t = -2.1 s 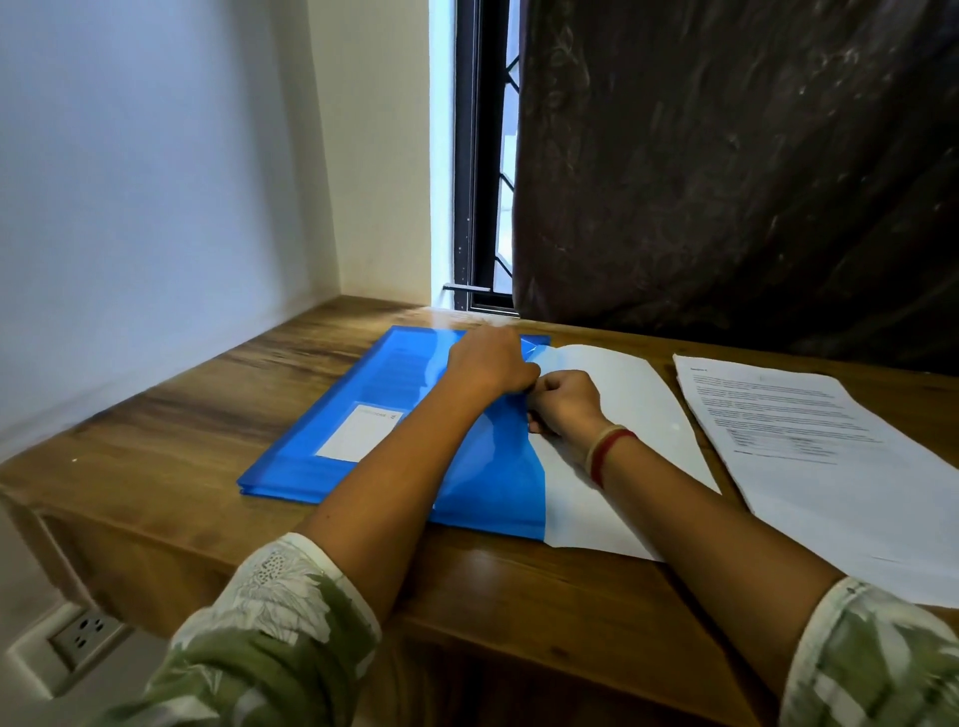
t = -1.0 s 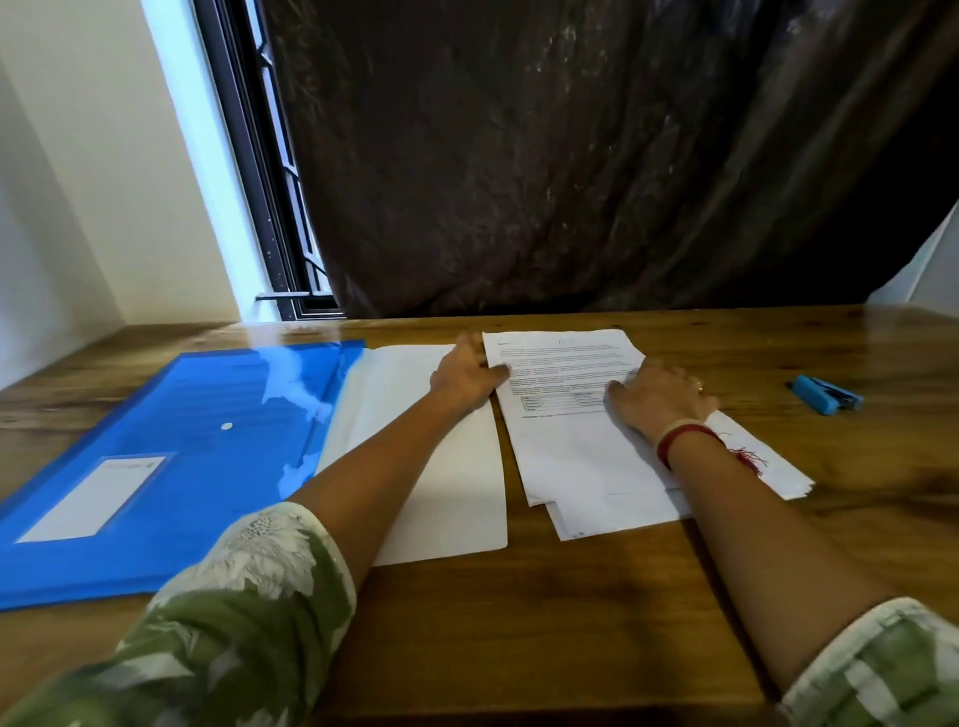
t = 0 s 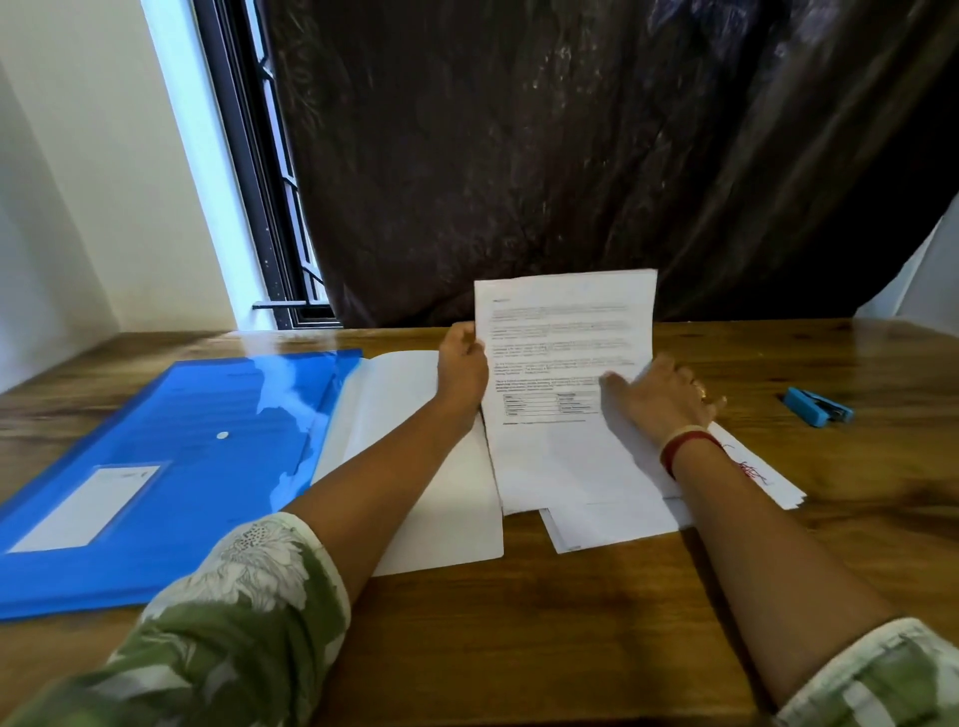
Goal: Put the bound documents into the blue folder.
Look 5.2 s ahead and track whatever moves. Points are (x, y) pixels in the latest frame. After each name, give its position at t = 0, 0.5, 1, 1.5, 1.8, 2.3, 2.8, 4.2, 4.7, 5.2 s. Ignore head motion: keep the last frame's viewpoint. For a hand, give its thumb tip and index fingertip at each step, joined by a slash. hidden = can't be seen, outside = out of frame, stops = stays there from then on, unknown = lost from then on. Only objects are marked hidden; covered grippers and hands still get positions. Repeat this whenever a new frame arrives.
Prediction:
blue plastic folder with white flap: (228, 457) (228, 457) (228, 457) (226, 467) (217, 469) (214, 475) (208, 473) (208, 472) (211, 465) (211, 465)
stapled printed document: (572, 393) (554, 368) (512, 402) (505, 432) (449, 420) (406, 406) (338, 368) hidden hidden hidden
stapled printed document: (637, 517) (637, 517) (637, 517) (637, 517) (637, 517) (637, 517) (637, 517) (637, 517) (637, 517) (613, 435)
left hand: (498, 335)/(494, 332) (453, 299)/(469, 308) (342, 424)/(293, 407) (291, 384)/(278, 394) (293, 389)/(282, 401) (306, 394)/(297, 376) (313, 387)/(304, 360) (328, 400)/(311, 385) (495, 347)/(475, 326) (511, 351)/(509, 357)
right hand: (612, 373)/(658, 366) (614, 353)/(600, 342) (509, 401)/(534, 397) (515, 425)/(514, 409) (474, 399)/(468, 393) (432, 380)/(430, 369) (303, 406)/(305, 398) (350, 412)/(339, 407) (586, 388)/(619, 373) (578, 391)/(610, 375)

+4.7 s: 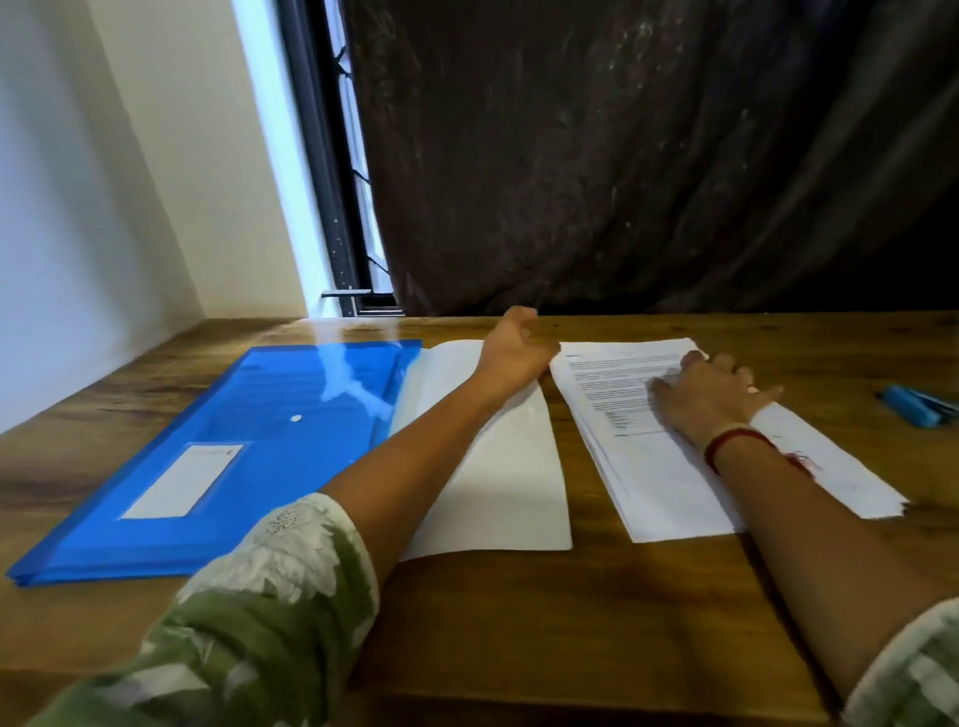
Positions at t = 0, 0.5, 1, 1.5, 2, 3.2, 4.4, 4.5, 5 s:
blue plastic folder with white flap: (292, 442) (292, 442) (292, 442) (292, 442) (292, 442) (391, 451) (431, 462) (430, 458) (454, 461)
stapled printed document: (682, 432) (688, 429) (652, 376) (635, 352) (606, 337) (660, 445) (549, 446) (549, 450) hidden
left hand: (564, 337)/(543, 315) (578, 341)/(575, 347) (561, 308)/(568, 312) (519, 261)/(534, 267) (519, 267)/(532, 292) (461, 347)/(440, 373) (503, 328)/(488, 359) (425, 313)/(400, 335) (354, 393)/(342, 409)
right hand: (656, 380)/(692, 365) (648, 383)/(681, 367) (710, 305)/(745, 301) (690, 330)/(672, 311) (658, 326)/(645, 296) (676, 415)/(645, 396) (518, 406)/(526, 391) (535, 410)/(551, 399) (548, 413)/(543, 397)

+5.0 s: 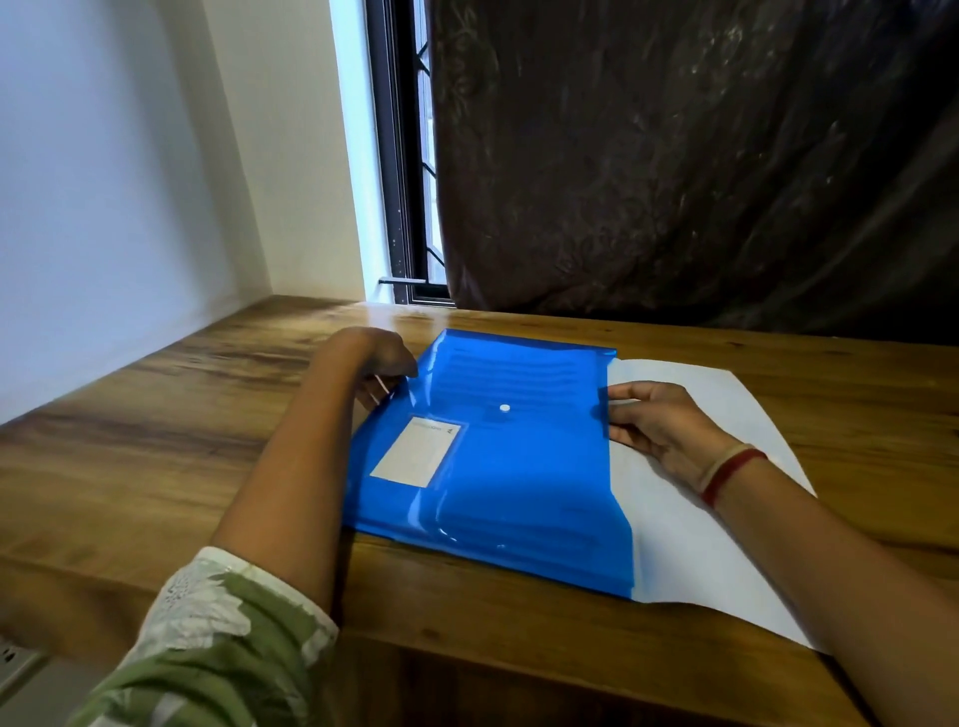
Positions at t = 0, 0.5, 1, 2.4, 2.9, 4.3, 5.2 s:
blue plastic folder with white flap: (502, 450) (518, 448) (539, 440) (571, 456) (587, 457) (575, 448) (581, 455)
left hand: (412, 374)/(398, 388) (416, 391)/(407, 398) (432, 393)/(421, 400) (586, 462)/(572, 401) (608, 467)/(581, 405) (557, 413)/(565, 384) (586, 413)/(572, 390)
right hand: (600, 413)/(597, 397) (622, 408)/(616, 398) (683, 367)/(685, 372) (760, 319)/(744, 351) (644, 348)/(639, 362) (560, 402)/(584, 419) (611, 422)/(623, 394)

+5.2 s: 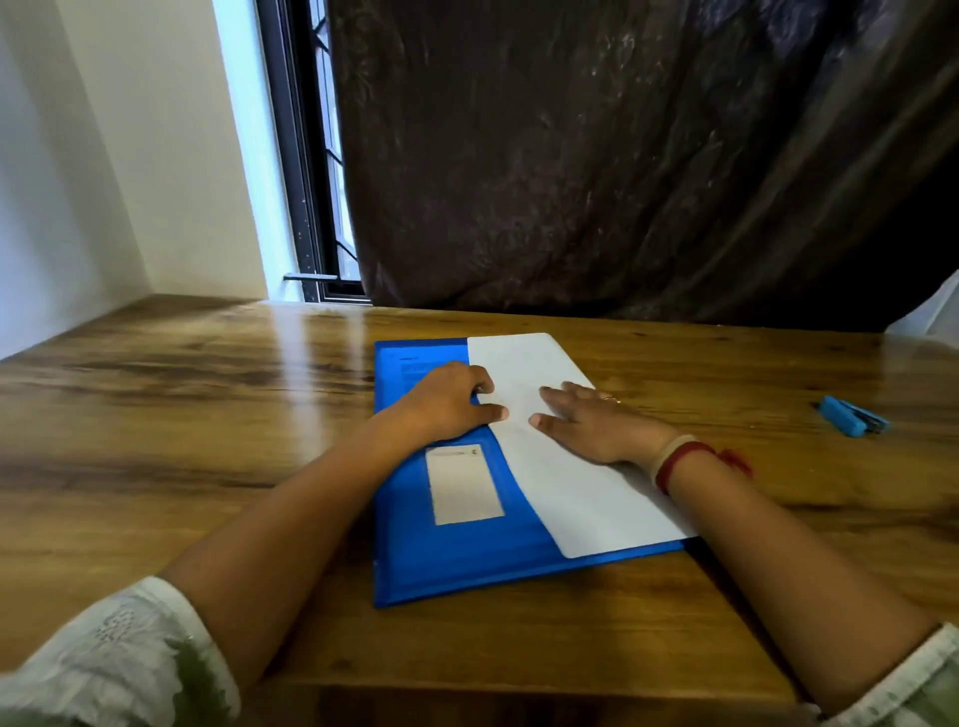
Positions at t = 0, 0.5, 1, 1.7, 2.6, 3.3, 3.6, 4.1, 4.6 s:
blue plastic folder with white flap: (502, 450) (493, 448) (494, 441) (489, 443) (492, 437) (461, 421) (447, 414) (307, 402) (169, 394)
left hand: (505, 408)/(491, 385) (489, 415)/(493, 394) (567, 407)/(548, 370) (548, 426)/(536, 383) (557, 445)/(533, 384) (542, 407)/(498, 369) (521, 415)/(486, 371) (389, 391)/(362, 362) (252, 369)/(243, 358)
right hand: (529, 415)/(541, 386) (515, 406)/(536, 367) (520, 412)/(505, 388) (612, 556)/(564, 510) (535, 352)/(548, 332) (534, 390)/(539, 374) (519, 375)/(528, 378) (452, 369)/(472, 356) (409, 336)/(437, 339)

